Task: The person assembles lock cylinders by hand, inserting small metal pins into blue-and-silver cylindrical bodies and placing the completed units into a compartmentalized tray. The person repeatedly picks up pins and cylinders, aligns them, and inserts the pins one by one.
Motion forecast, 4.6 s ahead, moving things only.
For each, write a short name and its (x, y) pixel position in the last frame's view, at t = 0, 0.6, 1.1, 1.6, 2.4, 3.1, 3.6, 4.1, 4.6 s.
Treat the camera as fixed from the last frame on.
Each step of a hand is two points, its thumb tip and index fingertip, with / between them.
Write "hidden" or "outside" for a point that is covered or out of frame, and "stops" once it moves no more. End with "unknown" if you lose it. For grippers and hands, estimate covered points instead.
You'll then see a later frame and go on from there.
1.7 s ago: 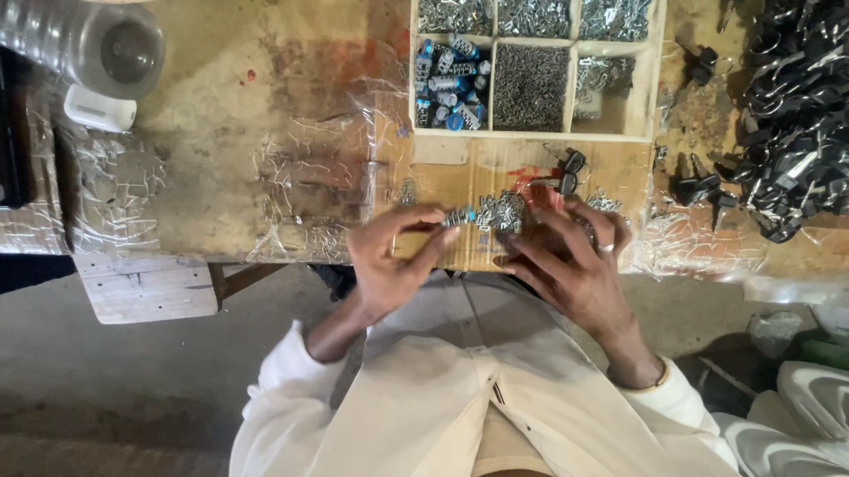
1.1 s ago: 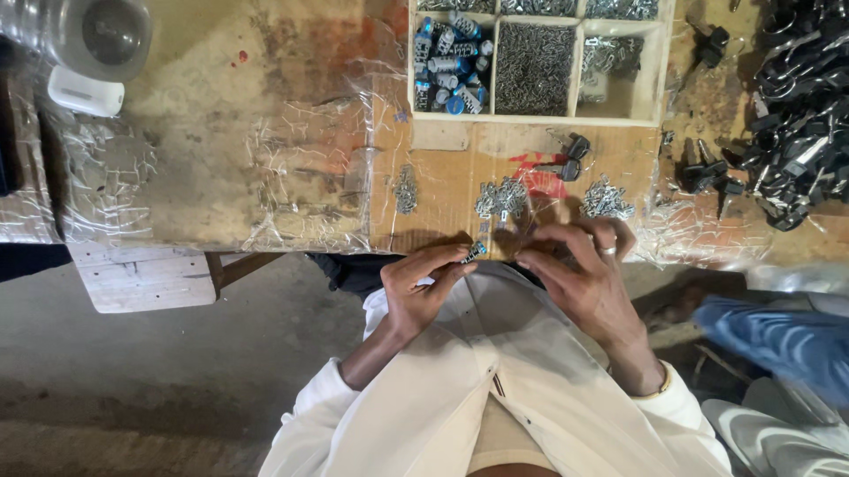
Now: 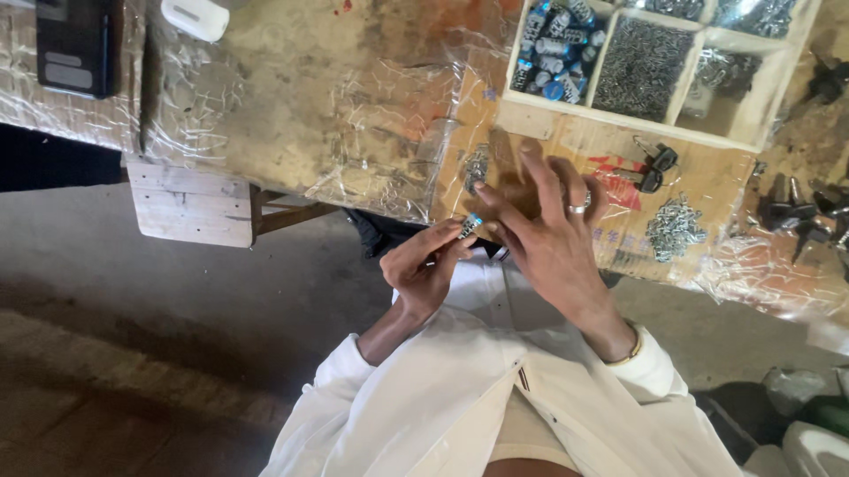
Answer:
blue-and-silver lock cylinder: (468, 227) (482, 227) (494, 231) (513, 235) (492, 230) (525, 240) (527, 241) (515, 237) (517, 239)
left hand: (464, 238)/(457, 226) (478, 243)/(471, 225) (487, 244)/(482, 226) (503, 248)/(500, 230) (485, 246)/(479, 229) (516, 253)/(511, 236) (518, 253)/(513, 236) (508, 250)/(502, 233) (508, 251)/(503, 235)
right hand: (494, 231)/(485, 197) (513, 265)/(524, 233) (533, 270)/(531, 256) (548, 250)/(548, 238) (524, 235)/(518, 210) (563, 247)/(567, 240) (541, 251)/(554, 240) (547, 250)/(555, 224) (547, 271)/(554, 263)

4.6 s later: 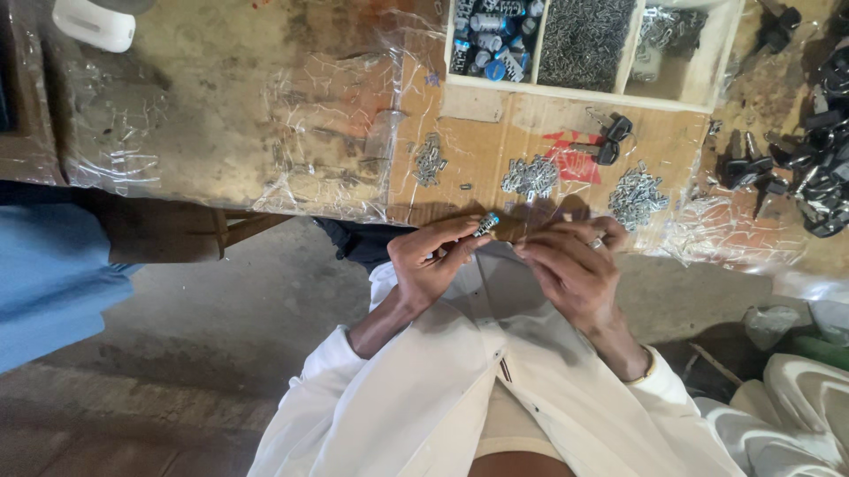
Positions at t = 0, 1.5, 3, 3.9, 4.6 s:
blue-and-silver lock cylinder: (486, 225) (492, 230) (496, 227) (450, 220) (488, 221)
left hand: (478, 239)/(471, 224) (487, 245)/(479, 227) (490, 242)/(481, 224) (445, 234)/(437, 219) (472, 234)/(473, 225)
right hand: (519, 255)/(525, 246) (554, 243)/(586, 218) (522, 246)/(527, 239) (479, 246)/(472, 209) (495, 241)/(506, 219)

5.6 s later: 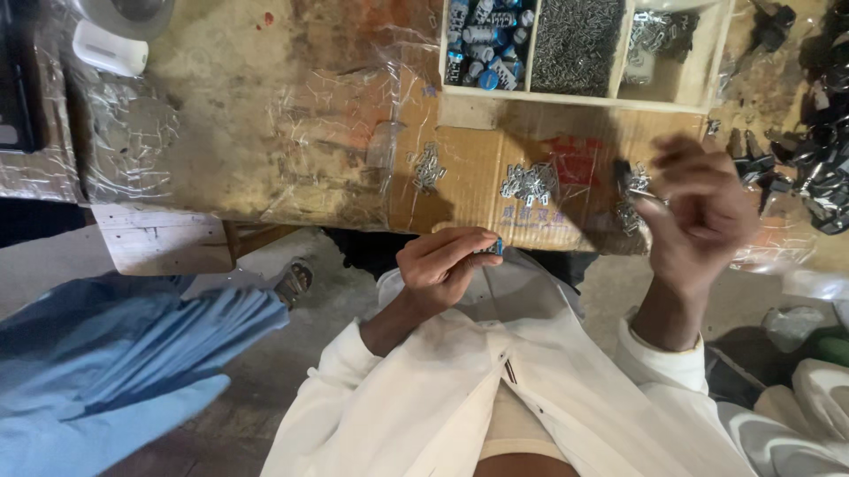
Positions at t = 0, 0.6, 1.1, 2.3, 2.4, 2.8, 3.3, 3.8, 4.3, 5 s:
blue-and-silver lock cylinder: hidden hidden hidden hidden hidden hidden (537, 39) (551, 34) (557, 41) (550, 49)
pair of black-headed keys: (629, 182) (540, 257) hidden hidden hidden hidden hidden hidden hidden hidden
pair of black-headed keys: (748, 163) (748, 163) (748, 163) (759, 185) (841, 214) (618, 162) (611, 142) stops
left hand: (493, 249)/(490, 233) (490, 257)/(482, 243) (498, 277)/(481, 252) (495, 103)/(489, 71) (495, 105)/(490, 77) (508, 93)/(500, 74) (540, 49)/(541, 23) (535, 58)/(542, 18) (540, 64)/(545, 27) (540, 69)/(539, 37)
right hand: (630, 195)/(656, 187) (514, 258)/(514, 239) unknown

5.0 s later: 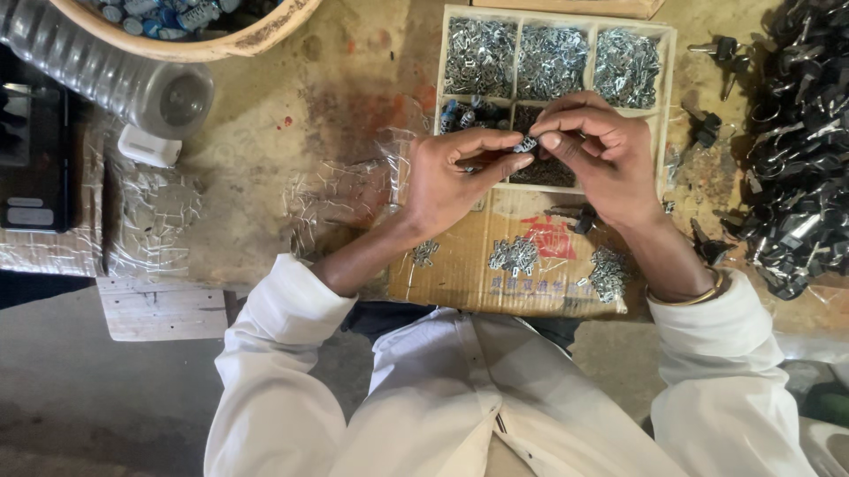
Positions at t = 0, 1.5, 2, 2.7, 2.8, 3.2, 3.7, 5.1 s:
right hand: (544, 142)/(537, 131) (553, 143)/(560, 137) (544, 148)/(548, 136) (546, 151)/(545, 140) (554, 135)/(552, 127) (546, 146)/(547, 133) (538, 154)/(539, 143) (552, 141)/(548, 126)

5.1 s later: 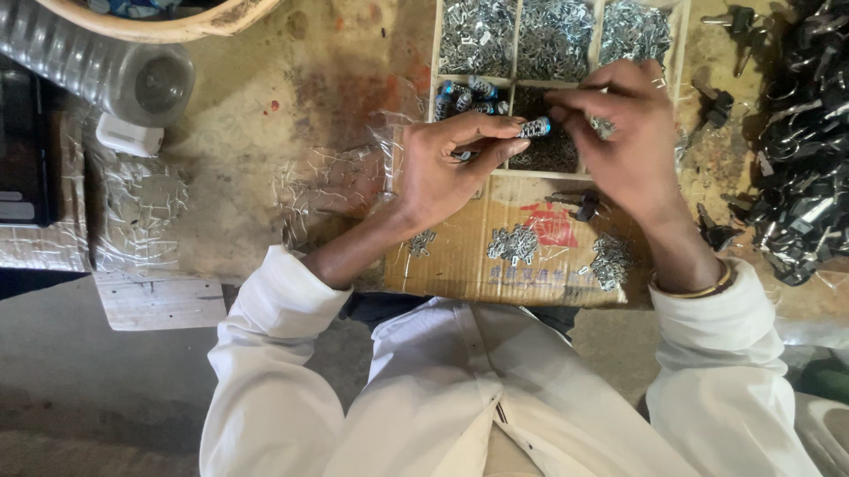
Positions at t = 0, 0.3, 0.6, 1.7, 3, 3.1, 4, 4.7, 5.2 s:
blue-and-silver lock cylinder: (533, 129) (533, 128) (533, 130) (528, 132) (534, 144) (513, 182) (476, 289) (480, 288) (429, 287)
left hand: (513, 144)/(512, 127) (516, 143)/(514, 126) (514, 146)/(514, 126) (515, 148)/(515, 129) (510, 160)/(510, 142) (491, 193)/(491, 176) (470, 302)/(464, 285) (471, 303)/(466, 289) (428, 301)/(418, 289)
right hand: (553, 124)/(549, 108) (560, 117)/(568, 116) (555, 116)/(563, 111) (547, 134)/(543, 120) (580, 240)/(576, 215) (555, 267)/(564, 237) (529, 306)/(527, 297) (493, 299)/(492, 289) (463, 291)/(461, 259)

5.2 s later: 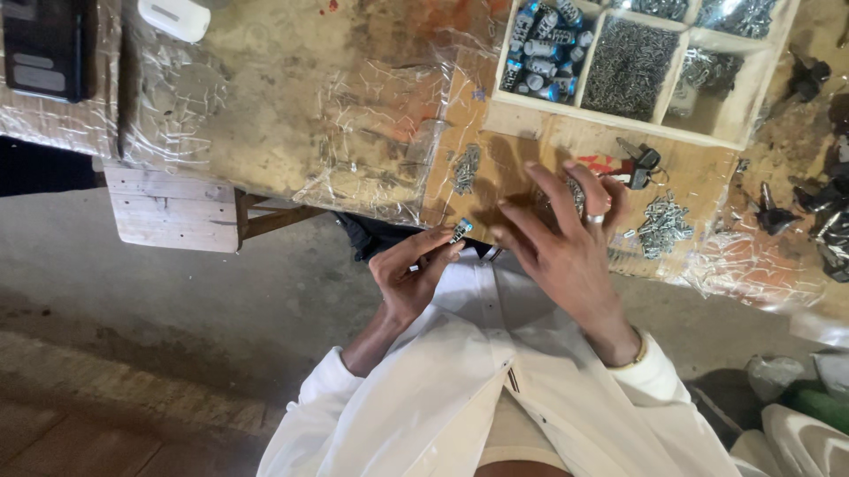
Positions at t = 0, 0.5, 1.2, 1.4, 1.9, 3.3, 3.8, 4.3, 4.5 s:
blue-and-silver lock cylinder: (459, 232) (514, 243) (517, 244) (514, 242) (514, 240) (485, 234) (510, 238) stops
left hand: (456, 246)/(448, 232) (506, 256)/(502, 236) (506, 258)/(503, 239) (504, 257)/(500, 237) (504, 254)/(500, 233) (474, 250)/(469, 230) (500, 252)/(497, 232) (498, 251)/(499, 234) (499, 252)/(501, 240)
right hand: (493, 241)/(499, 208) (536, 257)/(539, 244) (551, 255)/(562, 231) (547, 268)/(563, 250) (554, 257)/(557, 243) (523, 270)/(528, 261) (566, 235)/(566, 224) (523, 251)/(536, 226) (524, 257)/(533, 239)

